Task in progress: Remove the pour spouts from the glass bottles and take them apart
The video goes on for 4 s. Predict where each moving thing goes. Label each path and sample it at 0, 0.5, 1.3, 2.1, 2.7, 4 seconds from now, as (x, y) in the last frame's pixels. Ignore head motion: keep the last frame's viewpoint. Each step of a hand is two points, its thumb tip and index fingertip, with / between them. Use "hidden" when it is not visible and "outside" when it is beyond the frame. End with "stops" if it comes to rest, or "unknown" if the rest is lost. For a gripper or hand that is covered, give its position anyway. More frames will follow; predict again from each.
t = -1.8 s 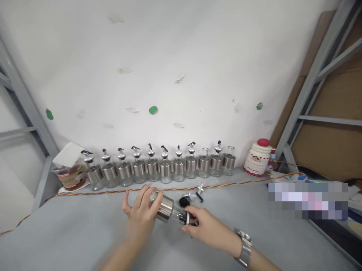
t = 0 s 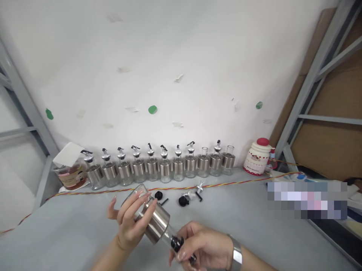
glass bottle with steel sleeve: (154, 221) (160, 209) (168, 211) (172, 217) (165, 213) (238, 159)
silver pour spout: (184, 252) (188, 227) (192, 202) (217, 184) (183, 207) hidden
black rubber stopper: (176, 244) (182, 224) (186, 202) (212, 183) (180, 203) hidden
left hand: (148, 201)/(157, 202) (148, 200)/(161, 193) (156, 214)/(163, 200) (166, 228)/(167, 214) (176, 224)/(181, 214) (163, 199)/(165, 193)
right hand: (182, 257)/(175, 259) (180, 236)/(181, 244) (194, 206)/(187, 189) (221, 185)/(213, 174) (184, 219)/(182, 193) (230, 163)/(242, 152)

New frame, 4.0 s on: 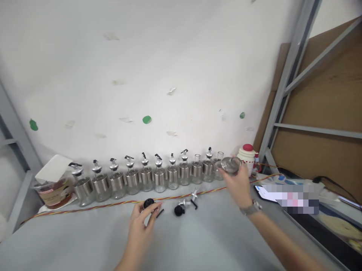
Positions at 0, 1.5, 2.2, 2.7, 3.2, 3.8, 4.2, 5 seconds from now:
silver pour spout: hidden (174, 232) (174, 229) (174, 227) (175, 231) (172, 232) (176, 231) (181, 251)
black rubber stopper: hidden (178, 232) (179, 230) (179, 228) (179, 231) (178, 232) (181, 233) (185, 251)
left hand: (159, 211)/(161, 204) (174, 239)/(176, 216) (167, 226)/(169, 232) (169, 234)/(171, 237) (170, 226)/(171, 245) (171, 217)/(173, 240) (171, 237)/(173, 237) (183, 229)/(183, 255)
right hand: (221, 170)/(231, 159) (178, 223)/(181, 234) (176, 219)/(177, 234) (177, 219)/(175, 236) (178, 221)/(180, 239) (180, 231)/(181, 242) (179, 216)/(180, 242) (186, 236)/(192, 255)

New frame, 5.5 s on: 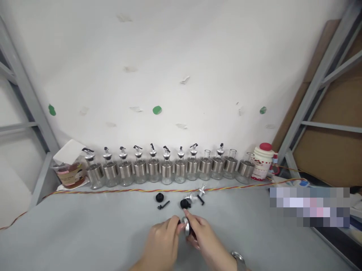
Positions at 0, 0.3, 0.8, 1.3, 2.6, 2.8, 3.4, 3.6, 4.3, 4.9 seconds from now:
silver pour spout: (186, 226) (184, 229) (182, 225) (182, 224) (184, 227) (183, 227) (182, 222) (183, 222) (179, 222) (175, 217)
black rubber stopper: (191, 229) (190, 230) (187, 227) (186, 225) (189, 227) (188, 228) (187, 224) (187, 224) (185, 223) (180, 218)
left hand: (179, 225)/(181, 233) (182, 214)/(182, 241) (177, 224)/(178, 232) (179, 210)/(177, 233) (181, 220)/(179, 239) (181, 215)/(182, 238) (179, 226)/(177, 233) (177, 225)/(176, 231) (177, 208)/(177, 231) (174, 206)/(174, 228)
right hand: (184, 207)/(185, 226) (188, 214)/(193, 233) (185, 208)/(187, 231) (186, 215)/(185, 232) (183, 209)/(188, 231) (184, 210)/(191, 233) (184, 206)/(183, 229) (184, 206)/(184, 226) (185, 212)/(185, 227) (184, 215)/(188, 225)

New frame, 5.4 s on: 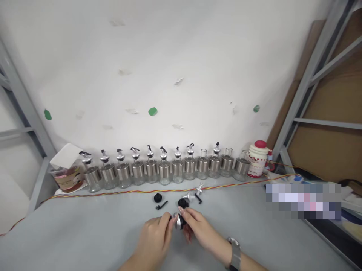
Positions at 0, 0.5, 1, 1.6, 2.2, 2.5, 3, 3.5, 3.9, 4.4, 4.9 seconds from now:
silver pour spout: (178, 221) (174, 220) (166, 211) (181, 216) (181, 218) (183, 217) (180, 214) (186, 224) (183, 231) (184, 232) (183, 224)
black rubber stopper: (182, 221) (180, 221) (190, 209) hidden hidden hidden hidden hidden (187, 212) stops
black spout lever: hidden (164, 230) (160, 221) (174, 227) (176, 226) (176, 227) (172, 217) (177, 223) (175, 228) hidden hidden
left hand: (172, 220)/(171, 230) (171, 208)/(174, 232) (165, 201)/(168, 221) (175, 228)/(179, 227) (175, 228)/(178, 228) (176, 227)/(176, 228) (178, 219)/(176, 232) (174, 232)/(176, 208) (174, 234)/(178, 230) (176, 236)/(180, 234) (175, 229)/(179, 232)
right hand: (180, 207)/(180, 220) (182, 213)/(184, 224) (191, 206)/(189, 209) (182, 217)/(181, 218) (182, 217)/(179, 225) (181, 217)/(179, 221) (184, 215)/(179, 211) (186, 234)/(186, 214) (180, 241)/(182, 227) (177, 239)/(183, 230) (176, 228)/(183, 224)

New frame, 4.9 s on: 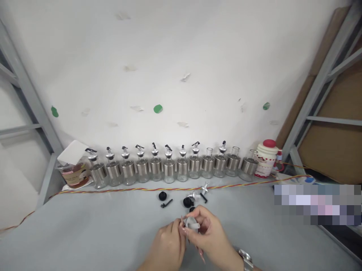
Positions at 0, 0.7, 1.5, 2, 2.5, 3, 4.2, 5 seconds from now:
silver pour spout: (190, 224) (191, 218) (203, 201) (189, 213) (191, 213) (190, 213) (205, 207) (204, 210)
left hand: (182, 228)/(186, 231) (185, 217)/(189, 233) (172, 196)/(174, 203) (187, 220)/(188, 224) (188, 220)/(191, 231) (186, 217)/(188, 231) (177, 214)/(177, 222) (180, 216)/(183, 203)
right hand: (183, 227)/(190, 223) (185, 214)/(193, 216) (205, 191)/(202, 205) (194, 200)/(191, 211) (191, 203)/(190, 208) (191, 203)/(189, 208) (204, 196)/(202, 196) (221, 148)/(223, 149)

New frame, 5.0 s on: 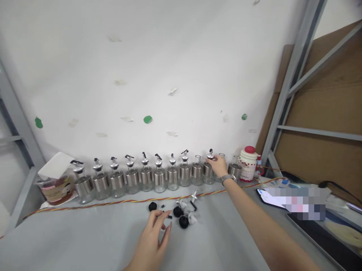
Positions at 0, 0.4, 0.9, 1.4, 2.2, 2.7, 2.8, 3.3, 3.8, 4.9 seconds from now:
glass bottle with steel sleeve: (209, 172) (211, 179) (176, 217) (180, 225) (178, 217) (177, 220) (176, 218) (171, 214) (166, 220) (162, 219)
silver pour spout: (210, 156) (225, 174) (201, 196) (206, 198) (203, 198) (206, 200) (205, 199) (202, 203) (201, 212) (179, 223)
left hand: (168, 227)/(172, 213) (168, 227)/(164, 203) (165, 233)/(165, 209) (172, 252)/(172, 220) (166, 231)/(171, 211) (166, 235)/(171, 211) (163, 230)/(169, 209) (158, 227)/(167, 205) (154, 231)/(164, 208) (166, 252)/(175, 218)
right hand: (209, 155)/(210, 156) (214, 177)/(220, 173) (193, 199)/(192, 200) (196, 195)/(203, 201) (194, 193)/(201, 202) (199, 200)/(200, 197) (197, 196)/(198, 198) (195, 202)/(199, 203) (193, 219)/(190, 208) (184, 229)/(172, 210)

